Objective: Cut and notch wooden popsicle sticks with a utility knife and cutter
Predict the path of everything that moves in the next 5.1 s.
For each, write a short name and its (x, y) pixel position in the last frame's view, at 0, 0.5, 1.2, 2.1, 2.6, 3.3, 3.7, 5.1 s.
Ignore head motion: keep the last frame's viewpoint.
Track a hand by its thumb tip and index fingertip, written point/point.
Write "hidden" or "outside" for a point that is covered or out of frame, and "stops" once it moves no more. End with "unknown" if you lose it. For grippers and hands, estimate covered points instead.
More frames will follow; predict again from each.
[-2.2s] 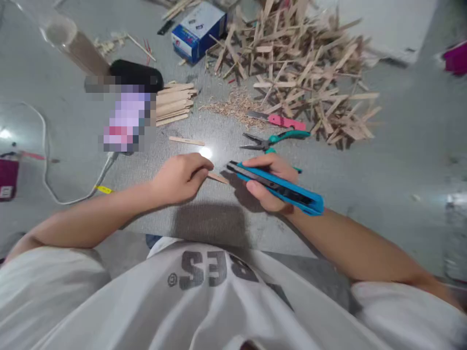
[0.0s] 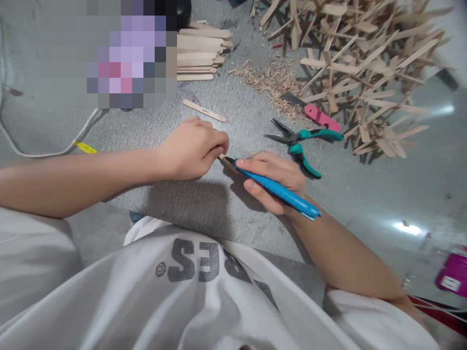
blue utility knife: (273, 189) (273, 184) (281, 179) (288, 177) (290, 177) (295, 178) (297, 182) (272, 195)
left hand: (219, 149)/(219, 156) (222, 149)/(222, 159) (217, 148)/(227, 148) (216, 149)/(215, 141) (217, 149)/(210, 139) (211, 148)/(206, 142) (211, 146)/(205, 141) (214, 154)/(212, 147)
right hand: (241, 183)/(230, 166) (240, 191)/(231, 163) (245, 176)/(233, 162) (247, 173)/(236, 165) (250, 175)/(238, 164) (254, 176)/(241, 165) (257, 175)/(248, 163) (241, 181)/(221, 172)

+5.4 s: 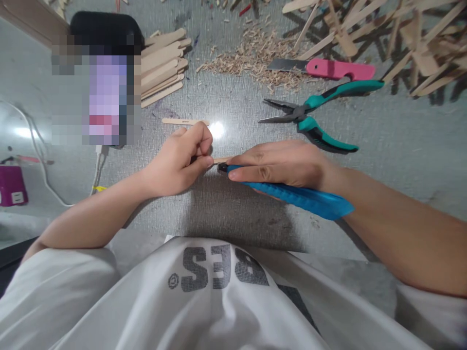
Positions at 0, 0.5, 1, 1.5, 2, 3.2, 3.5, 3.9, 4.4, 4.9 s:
blue utility knife: (286, 193) (288, 193) (292, 193) (287, 196) (287, 200) (273, 202) (273, 202) (276, 203) stops
left hand: (208, 160)/(197, 155) (209, 161)/(194, 156) (206, 158)/(194, 156) (213, 156)/(205, 168) (210, 159)/(200, 171) (210, 160)/(200, 172) (210, 159)/(202, 171) stops
right hand: (248, 180)/(222, 178) (250, 178)/(224, 179) (251, 183)/(227, 179) (246, 177)/(225, 172) (248, 187)/(229, 184) (240, 184)/(218, 184) (240, 183)/(218, 183) (238, 186)/(217, 176) (237, 187)/(215, 175) (241, 183)/(220, 185)

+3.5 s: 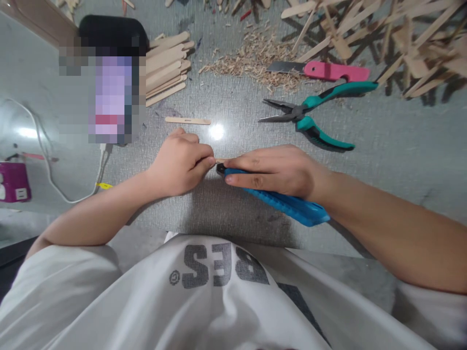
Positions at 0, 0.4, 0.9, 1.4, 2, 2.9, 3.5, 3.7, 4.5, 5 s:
blue utility knife: (273, 198) (276, 199) (275, 198) (277, 200) (286, 201) (301, 201) (278, 202) (278, 202) (284, 203) (289, 203)
right hand: (241, 180)/(219, 180) (239, 183)/(219, 173) (238, 184)/(216, 173) (242, 180)/(221, 182) (243, 181)/(230, 182) (251, 184)/(232, 180) (245, 181)/(224, 187) (242, 184)/(223, 187) (243, 183)/(228, 183) (246, 184)/(231, 182)

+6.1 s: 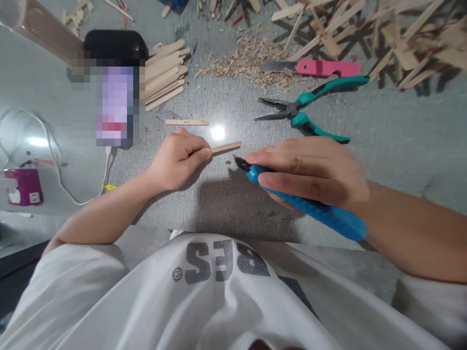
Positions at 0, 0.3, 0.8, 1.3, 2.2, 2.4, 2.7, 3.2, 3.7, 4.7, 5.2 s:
blue utility knife: (301, 202) (313, 169) (289, 188) (289, 183) (266, 205) (267, 205) (267, 205) (268, 204) (271, 211) (271, 210) (277, 210)
wooden popsicle stick: (218, 150) (220, 144) (217, 151) (223, 163) stops
left hand: (210, 150)/(205, 166) (214, 146)/(210, 162) (225, 168)/(220, 169) (219, 163)/(217, 165) (212, 164)/(209, 166) (210, 166)/(207, 169) (209, 166)/(207, 169) (208, 165)/(206, 168) (218, 164)/(210, 170) (215, 159)/(208, 169) (216, 159)/(206, 169)
right hand: (254, 181)/(246, 181) (267, 162)/(266, 121) (248, 189)/(225, 160) (242, 185)/(224, 165) (235, 186)/(229, 181) (235, 186)/(229, 181) (236, 186)/(227, 182) (233, 183)/(238, 186) (235, 210)/(224, 179) (240, 189)/(230, 176) (243, 187)/(226, 171)

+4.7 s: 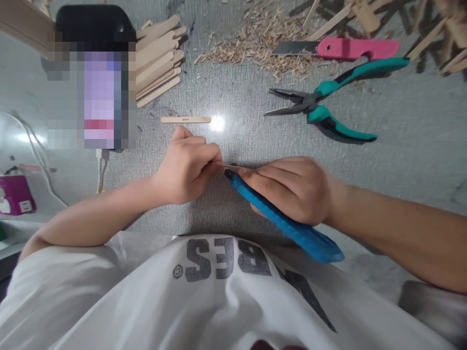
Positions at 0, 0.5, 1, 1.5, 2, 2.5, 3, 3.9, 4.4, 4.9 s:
blue utility knife: (282, 219) (289, 218) (305, 220) (280, 211) (280, 210) (281, 210) (286, 210) (292, 211) (293, 207) (297, 205)
right hand: (246, 194)/(235, 179) (250, 192)/(230, 173) (254, 195)/(233, 175) (245, 183)/(224, 175) (243, 184)/(223, 174) (246, 185)/(227, 175) (246, 187)/(225, 172) (249, 188)/(226, 170) (255, 179)/(231, 169) (251, 184)/(239, 180)

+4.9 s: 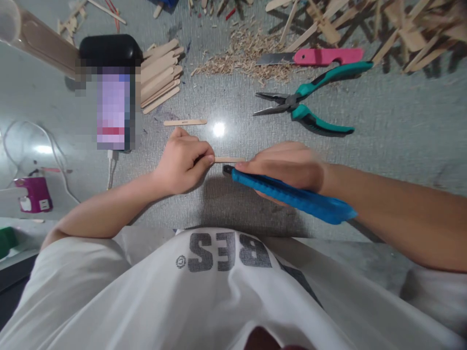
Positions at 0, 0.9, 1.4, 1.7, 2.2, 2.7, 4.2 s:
blue utility knife: (289, 195) (281, 196) (265, 199) (263, 198) (264, 199) (271, 187) (287, 171)
wooden popsicle stick: (222, 159) (222, 159) (221, 153) (223, 150) (225, 151) (224, 151) (219, 139)
left hand: (211, 156)/(205, 166) (213, 157)/(205, 168) (211, 152)/(206, 165) (211, 149)/(207, 162) (211, 152)/(210, 164) (210, 151)/(208, 163) (207, 144)/(208, 152)
right hand: (246, 178)/(236, 176) (243, 173)/(225, 171) (246, 175)/(228, 169) (245, 175)/(225, 173) (249, 178)/(231, 175) (250, 160)/(235, 163) (247, 169)/(228, 152)

